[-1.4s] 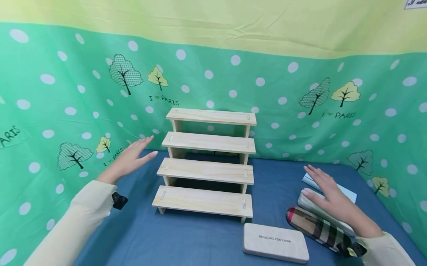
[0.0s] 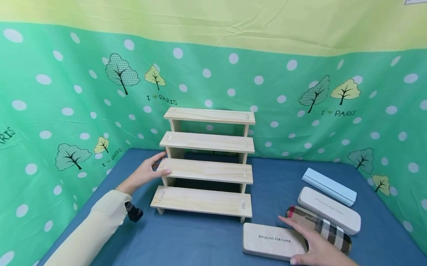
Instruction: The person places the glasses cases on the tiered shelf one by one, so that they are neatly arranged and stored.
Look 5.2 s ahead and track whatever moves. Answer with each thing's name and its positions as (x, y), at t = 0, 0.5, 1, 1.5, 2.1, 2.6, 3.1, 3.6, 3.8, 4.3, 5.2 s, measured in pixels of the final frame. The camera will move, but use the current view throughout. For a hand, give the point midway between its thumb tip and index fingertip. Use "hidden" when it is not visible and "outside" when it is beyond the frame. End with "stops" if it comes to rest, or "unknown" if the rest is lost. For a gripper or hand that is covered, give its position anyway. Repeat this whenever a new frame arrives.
wooden tiered shelf: (206, 163) (206, 163) (206, 162) (206, 163) (211, 163) (214, 164) (219, 165) (229, 166) (233, 167) (236, 167) (237, 167)
light gray glasses case with black lettering: (275, 242) (275, 241) (275, 241) (275, 242) (282, 234) (286, 207) (279, 186) (273, 166) (271, 159) (268, 143) (256, 118)
left hand: (164, 161) (165, 162) (164, 163) (164, 164) (170, 164) (173, 165) (178, 166) (188, 168) (192, 168) (195, 168) unknown
right hand: (281, 234) (283, 238) (284, 240) (284, 241) (295, 235) (297, 210) (289, 189) (284, 169) (283, 161) (279, 144) (267, 118)

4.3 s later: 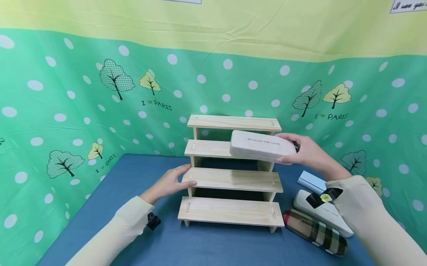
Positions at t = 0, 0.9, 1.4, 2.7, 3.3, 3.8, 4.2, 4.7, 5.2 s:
light gray glasses case with black lettering: (263, 146) (251, 122) (245, 116) (235, 115) stops
right hand: (273, 147) (261, 122) (255, 114) (244, 112) (244, 112) (245, 112) (247, 112) (256, 110) (268, 113)

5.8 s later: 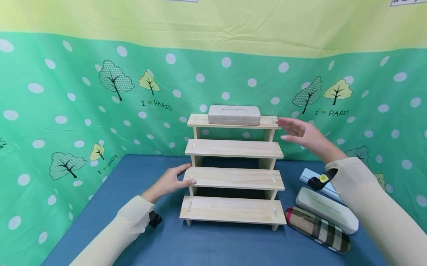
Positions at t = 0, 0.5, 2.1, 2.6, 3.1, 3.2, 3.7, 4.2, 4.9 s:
plaid glasses case: (318, 230) (318, 230) (318, 230) (318, 230) (318, 230) (316, 230) (316, 227) (316, 226) (323, 218)
right hand: (278, 128) (288, 139) (310, 198) (317, 216) (324, 224) (325, 226) (321, 231) (325, 232) (331, 222)

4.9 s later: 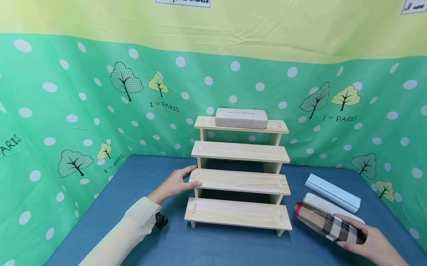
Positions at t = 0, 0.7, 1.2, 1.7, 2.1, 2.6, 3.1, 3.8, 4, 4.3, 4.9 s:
plaid glasses case: (330, 224) (336, 203) (322, 194) (301, 186) (287, 178) (271, 169) (262, 160) (252, 149) (249, 147) (247, 148) (242, 147)
right hand: (338, 229) (344, 206) (328, 197) (308, 188) (292, 181) (278, 170) (268, 161) (257, 150) (255, 148) (252, 147) (248, 145)

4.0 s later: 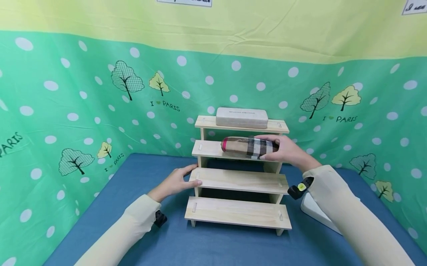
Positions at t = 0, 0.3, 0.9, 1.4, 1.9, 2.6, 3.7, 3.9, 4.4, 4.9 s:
right hand: (255, 147) (253, 147) (249, 145) (249, 146) (249, 146) (253, 145) (305, 178) (311, 188) (329, 204) (353, 214)

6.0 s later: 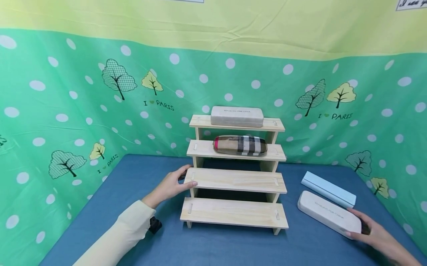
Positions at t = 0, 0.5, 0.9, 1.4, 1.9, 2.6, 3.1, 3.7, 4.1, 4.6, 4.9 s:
white rounded glasses case: (330, 214) (328, 214) (328, 213) (333, 208) (330, 200) (305, 196) (285, 189) (265, 183) (254, 180) (244, 179) (240, 177)
right hand: (347, 219) (342, 219) (344, 219) (351, 212) (348, 202) (327, 196) (302, 189) (276, 183) (264, 181) (253, 180) (248, 178)

